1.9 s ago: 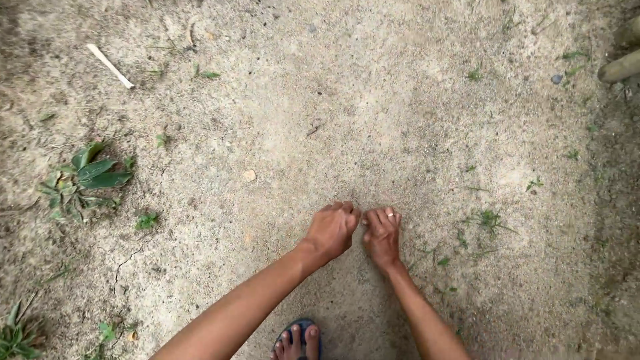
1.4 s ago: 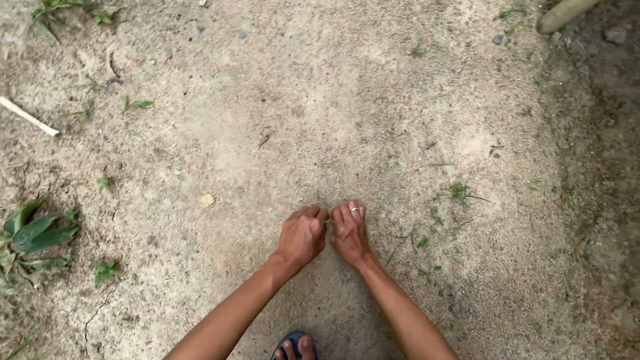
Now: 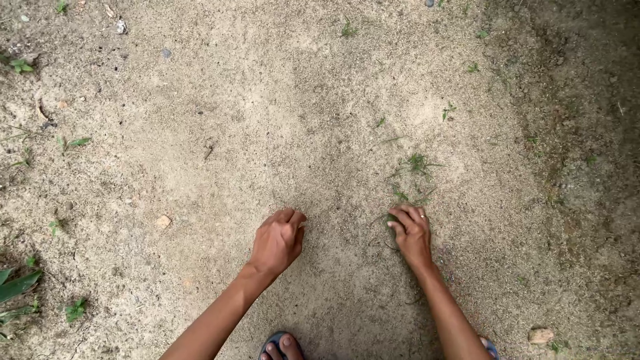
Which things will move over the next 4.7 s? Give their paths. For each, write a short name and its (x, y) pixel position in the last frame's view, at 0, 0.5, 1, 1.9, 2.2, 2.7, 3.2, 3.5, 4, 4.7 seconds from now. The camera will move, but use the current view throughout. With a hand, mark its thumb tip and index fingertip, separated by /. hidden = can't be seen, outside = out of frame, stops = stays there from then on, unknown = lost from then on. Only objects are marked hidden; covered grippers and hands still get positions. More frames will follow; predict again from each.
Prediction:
green grass tuft: (417, 163) (417, 163) (417, 163) (417, 163) (417, 163) (417, 163) (417, 163) (426, 169) (443, 181) (429, 185)
small leafy weed: (392, 218) (448, 189) hidden hidden hidden hidden hidden hidden hidden hidden
left hand: (298, 225)/(301, 223) (294, 228)/(297, 223) (298, 234)/(300, 228) (294, 234)/(299, 229) (294, 232)/(299, 228) (301, 231)/(305, 228) (306, 232)/(309, 231) (308, 235)/(312, 232) stops
right hand: (394, 224)/(391, 210) (453, 195)/(446, 190) (423, 211)/(417, 210) (404, 195)/(395, 191) (411, 188)/(410, 185) (407, 179)/(403, 174) (443, 176)/(443, 170) (419, 169)/(414, 163) (461, 184)/(457, 178) (438, 190)/(430, 186)

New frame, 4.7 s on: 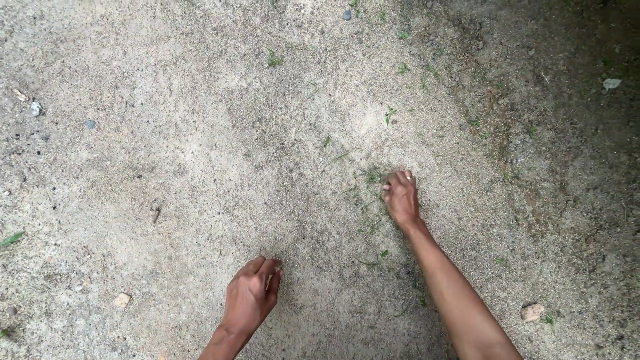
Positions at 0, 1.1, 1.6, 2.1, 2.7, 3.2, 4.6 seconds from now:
left hand: (272, 272)/(278, 267) (278, 262)/(282, 260) (281, 265)/(282, 258) (279, 266)/(281, 260) (281, 270)/(283, 263) (262, 271)/(271, 261) (363, 186)/(358, 176)
right hand: (396, 187)/(387, 185) (393, 206)/(396, 191) (368, 209)/(362, 210) (391, 204)/(384, 204) (388, 219)/(384, 214) (400, 215)/(388, 205) (394, 153)/(387, 156)

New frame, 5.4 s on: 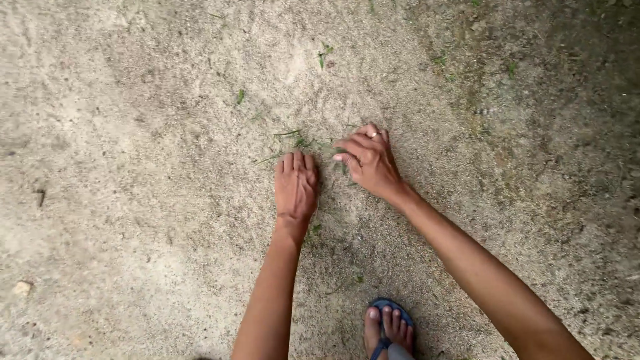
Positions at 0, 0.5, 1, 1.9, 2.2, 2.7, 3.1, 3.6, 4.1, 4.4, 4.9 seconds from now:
left hand: (307, 170)/(304, 161) (293, 157)/(304, 138) (310, 143)/(308, 137) (297, 144)/(296, 138) (280, 138)/(277, 132) (256, 140)/(254, 129) (263, 125)/(262, 123) (262, 155)/(249, 132) (269, 169)/(277, 141) (264, 175)/(272, 159) (282, 159)/(287, 151)
right hand: (341, 153)/(337, 149) (345, 139)/(333, 145) (348, 152)/(337, 152) (339, 139)/(332, 145) (313, 138)/(310, 132) (305, 137)/(303, 140) (276, 114)/(273, 103) (280, 101)/(271, 103) (363, 145)/(354, 130) (333, 191)/(325, 199) (337, 169)/(339, 156)

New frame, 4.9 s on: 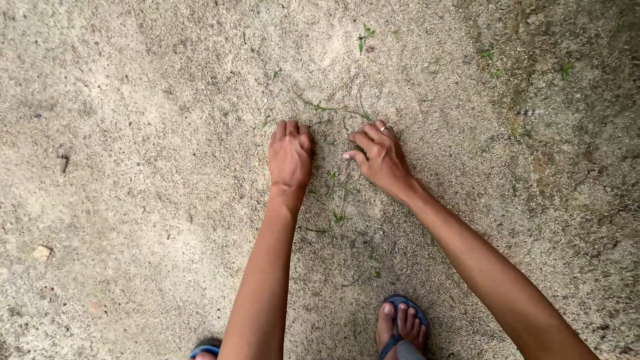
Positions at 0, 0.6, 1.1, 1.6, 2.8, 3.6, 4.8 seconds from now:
left hand: (293, 139)/(299, 131) (273, 177)/(291, 150) (308, 166)/(309, 165) (316, 169)/(340, 138) (367, 176)/(360, 177) (371, 176)/(365, 174) (404, 174)/(398, 172)
right hand: (349, 154)/(352, 140) (325, 151)/(322, 139) (340, 151)/(331, 157) (405, 73)/(407, 63) (453, 89)/(452, 86) (459, 85)/(445, 84) (534, 99)/(529, 97)

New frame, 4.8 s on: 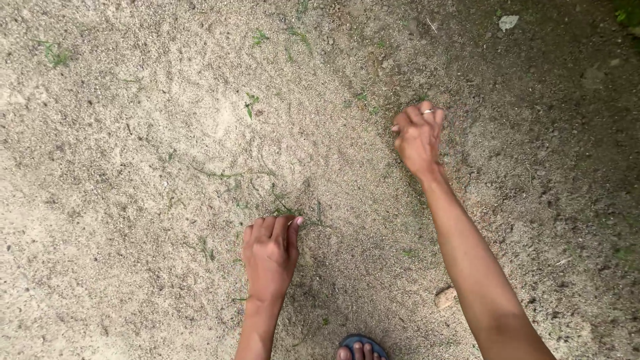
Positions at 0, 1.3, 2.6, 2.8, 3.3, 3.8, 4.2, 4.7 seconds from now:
left hand: (296, 220)/(292, 219) (300, 214)/(295, 215) (302, 214)/(298, 213) (302, 213)/(299, 213) (304, 212)/(299, 211) (299, 218)/(297, 217) (309, 216)/(306, 216) (312, 216)/(310, 213)
right hand: (402, 122)/(397, 122) (387, 94)/(378, 92) (403, 97)/(392, 95) (447, 92)/(444, 92) (412, 112)/(406, 114) (385, 136)/(380, 134) (416, 151)/(412, 148) (431, 128)/(424, 123)

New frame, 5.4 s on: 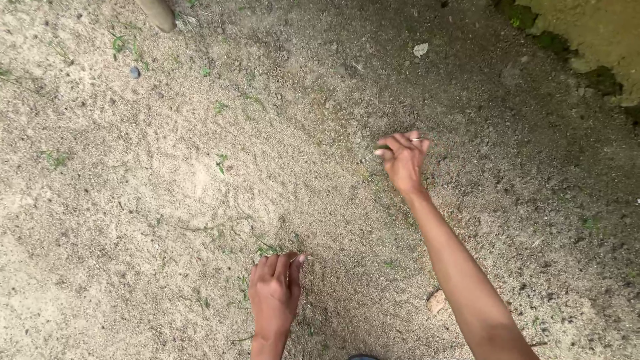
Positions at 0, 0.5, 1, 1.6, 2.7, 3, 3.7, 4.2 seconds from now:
left hand: (294, 258)/(294, 256) (296, 256)/(295, 256) (306, 256)/(302, 255) (305, 257)/(304, 254) (303, 257)/(300, 254) (305, 258)/(302, 257) (311, 260)/(309, 260) (319, 261)/(315, 258)
right hand: (383, 145)/(377, 143) (404, 170)/(395, 171) (388, 165)/(384, 163) (389, 171)/(377, 170) (390, 180)/(385, 183) (401, 196)/(394, 200) (392, 222)/(389, 218) (401, 229)/(395, 228)

